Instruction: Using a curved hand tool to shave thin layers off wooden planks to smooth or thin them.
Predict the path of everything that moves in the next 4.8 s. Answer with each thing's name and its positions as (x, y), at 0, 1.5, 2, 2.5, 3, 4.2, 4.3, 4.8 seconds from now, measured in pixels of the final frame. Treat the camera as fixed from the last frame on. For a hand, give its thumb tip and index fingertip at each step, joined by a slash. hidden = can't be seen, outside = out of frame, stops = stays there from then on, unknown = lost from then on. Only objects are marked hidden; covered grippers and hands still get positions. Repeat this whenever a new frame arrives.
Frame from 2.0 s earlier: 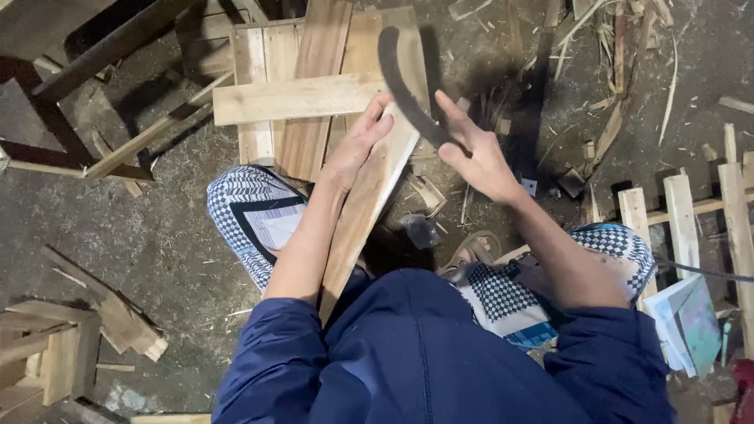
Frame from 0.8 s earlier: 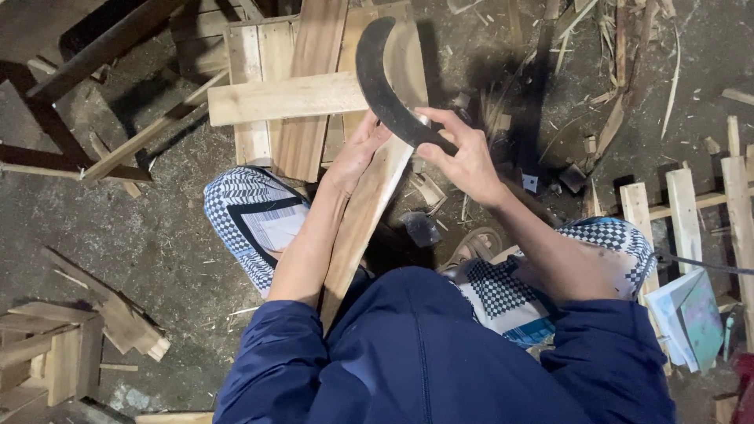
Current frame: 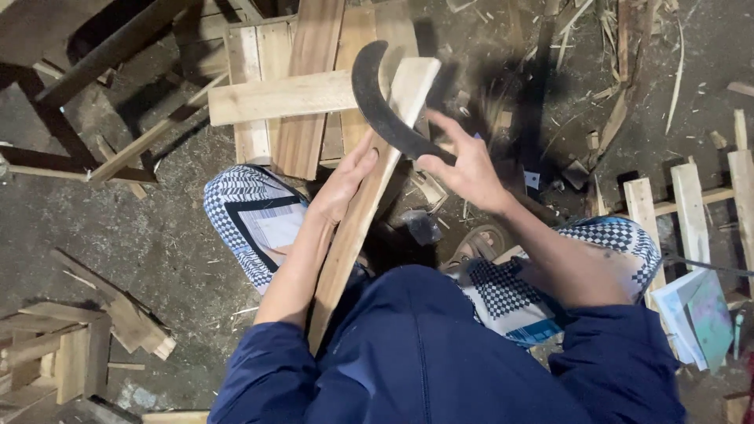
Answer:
curved billhook with long handle: (424, 150) (410, 157) (441, 119) (446, 111) (419, 148) (445, 111) (457, 100) (488, 79)
long pale wooden plank: (368, 200) (364, 204) (366, 213) (364, 219) (370, 212) (374, 215) stops
left hand: (374, 151)/(372, 128) (375, 156)/(375, 140) (377, 166)/(381, 143) (377, 169)/(379, 148) (380, 159)/(379, 141) (391, 164)/(405, 159) (395, 168)/(416, 155) (391, 167)/(400, 147)
right hand: (413, 163)/(426, 113) (411, 167)/(420, 160) (434, 133)/(443, 132) (437, 120)/(449, 113) (421, 164)/(432, 147) (435, 127)/(449, 118) (451, 115)/(460, 107) (488, 106)/(477, 110)

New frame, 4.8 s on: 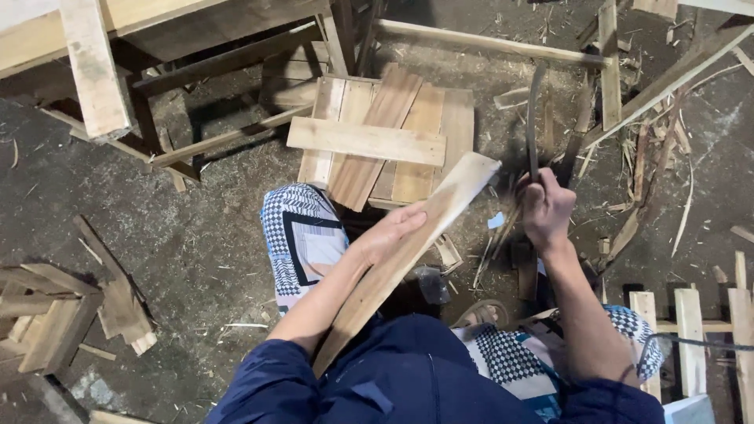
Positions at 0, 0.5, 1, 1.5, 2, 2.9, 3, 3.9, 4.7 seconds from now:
curved billhook with long handle: (534, 165) (504, 188) (483, 197) (460, 210) (507, 186) (472, 196) (477, 198) (457, 208) (478, 187)
long pale wooden plank: (398, 259) (392, 247) (401, 235) (402, 232) (395, 231) (402, 242) stops
left hand: (428, 217)/(439, 202) (423, 199)/(437, 170) (410, 177)/(431, 158) (408, 174)/(442, 186) (411, 184)/(430, 200) (430, 182)/(443, 210) (434, 187)/(445, 213) (432, 203)/(439, 208) (432, 196)/(437, 215)
right hand: (530, 187)/(517, 188) (495, 199)/(501, 194) (474, 205)/(490, 204) (454, 223)/(476, 212) (505, 199)/(506, 202) (463, 209)/(482, 201) (468, 211)/(488, 205) (450, 222)/(475, 212) (466, 199)/(491, 194)

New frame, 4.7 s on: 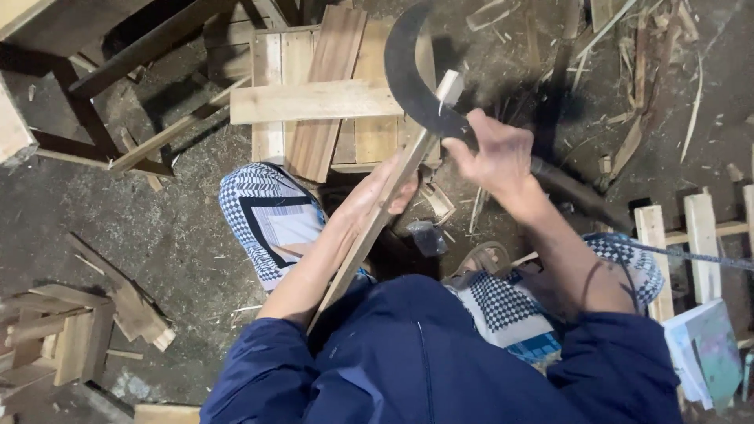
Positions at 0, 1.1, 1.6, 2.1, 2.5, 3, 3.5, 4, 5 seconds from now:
curved billhook with long handle: (452, 126) (445, 141) (439, 158) (433, 160) (454, 122) (441, 154) (435, 149) (454, 132) (445, 130)
right hand: (441, 143)/(468, 130) (437, 158)/(458, 146) (431, 172)/(455, 159) (429, 172)/(448, 162) (465, 142)/(460, 128) (434, 167)/(463, 154) (428, 163)/(453, 157) (441, 146)/(469, 138) (443, 143)/(441, 105)

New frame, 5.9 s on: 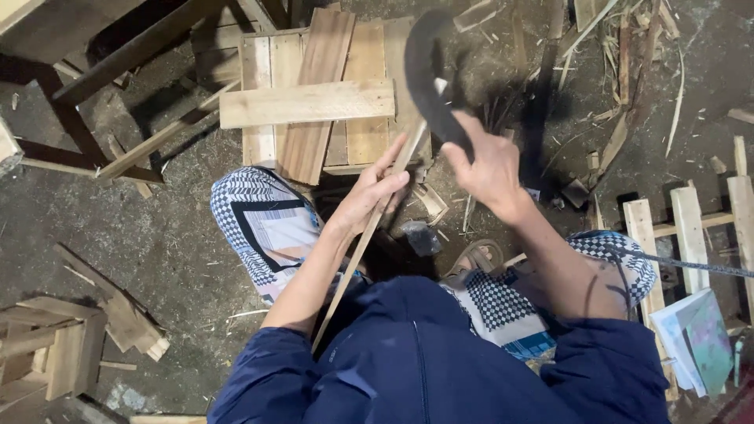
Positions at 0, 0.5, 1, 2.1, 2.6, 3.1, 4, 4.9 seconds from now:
curved billhook with long handle: (450, 130) (432, 144) (439, 128) (502, 99) (479, 101) (475, 110) (460, 106) (516, 97)
long pale wooden plank: (376, 218) (373, 216) (372, 218) (378, 217) (386, 226) (386, 224) (379, 210) (367, 203)
left hand: (407, 176)/(405, 135) (389, 158)/(405, 154) (386, 147)/(411, 168) (396, 153)/(408, 178) (415, 165)/(419, 140) (448, 166)/(433, 116) (407, 119)/(423, 89) (392, 103)/(415, 79)
right hand: (442, 145)/(450, 115) (428, 161)/(436, 130) (430, 145)/(440, 114) (460, 113)/(482, 86) (454, 123)/(463, 136) (445, 131)/(451, 149) (471, 119)/(461, 90) (499, 111)/(507, 64)

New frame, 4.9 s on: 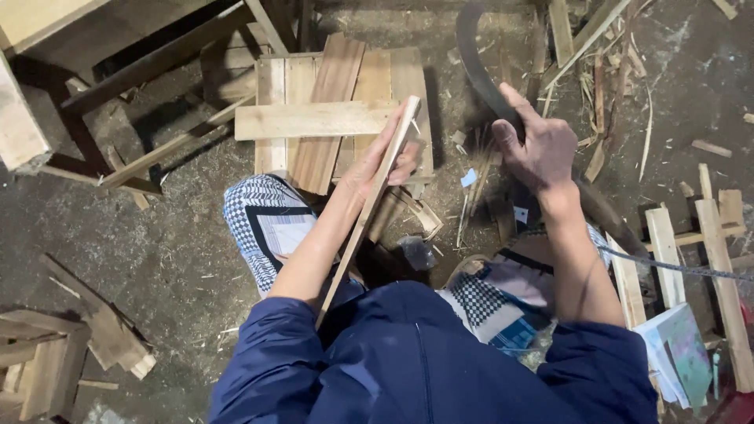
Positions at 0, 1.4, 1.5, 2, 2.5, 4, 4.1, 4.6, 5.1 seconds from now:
curved billhook with long handle: (507, 113) (411, 173) (413, 173) (421, 174) (403, 190) (456, 142) (414, 187) (419, 187) (430, 187)
long pale wooden plank: (368, 210) (372, 211) (370, 215) (337, 244) (331, 242) (327, 246) (330, 242) (335, 241) (334, 235)
left hand: (393, 116)/(414, 96) (415, 118)/(433, 119) (415, 121)/(428, 127) (375, 221)/(390, 187) (366, 225)/(381, 208) (363, 227)/(379, 205) (366, 221)/(381, 204) (366, 227)/(382, 209) (362, 226)/(382, 194)
right hand: (492, 125)/(498, 84) (394, 186)/(442, 116) (397, 189)/(437, 118) (408, 182)/(444, 138) (390, 208)/(404, 201) (442, 160)/(456, 161) (397, 206)/(417, 203) (406, 207)/(420, 203) (420, 200)/(437, 160)

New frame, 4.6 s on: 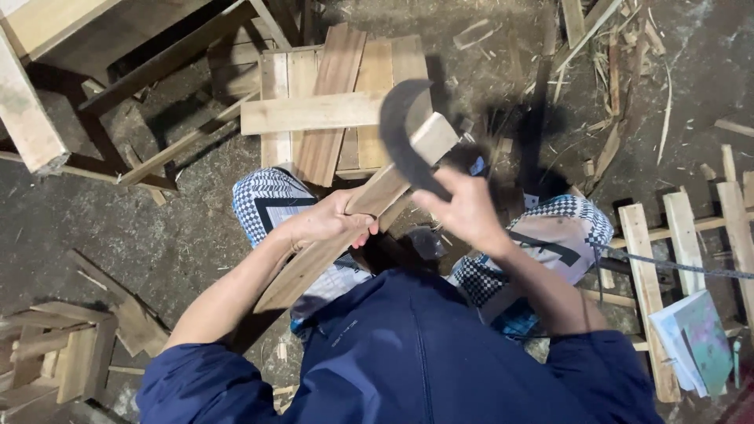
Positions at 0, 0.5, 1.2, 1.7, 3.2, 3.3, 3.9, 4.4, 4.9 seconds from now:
curved billhook with long handle: (424, 179) (436, 179) (439, 175) (441, 165) (420, 200) (460, 156) (436, 185) (428, 193) (485, 145)
long pale wooden plank: (341, 233) (339, 227) (342, 240) (370, 251) (337, 244) (335, 245) (332, 242) stops
left hand: (371, 220)/(388, 202) (368, 218)/(387, 186) (374, 230)/(394, 198) (394, 236)/(405, 212) (367, 230)/(387, 207) (367, 237)/(387, 214) (357, 235)/(380, 211) (354, 232)/(376, 201) (344, 237)/(366, 201)
right hand: (411, 199)/(426, 196) (425, 192)/(443, 152) (425, 189)/(453, 138) (428, 177)/(451, 139) (407, 214)/(441, 144) (434, 179)/(455, 148) (419, 199)/(461, 126) (413, 209)/(453, 133) (458, 162)/(511, 106)

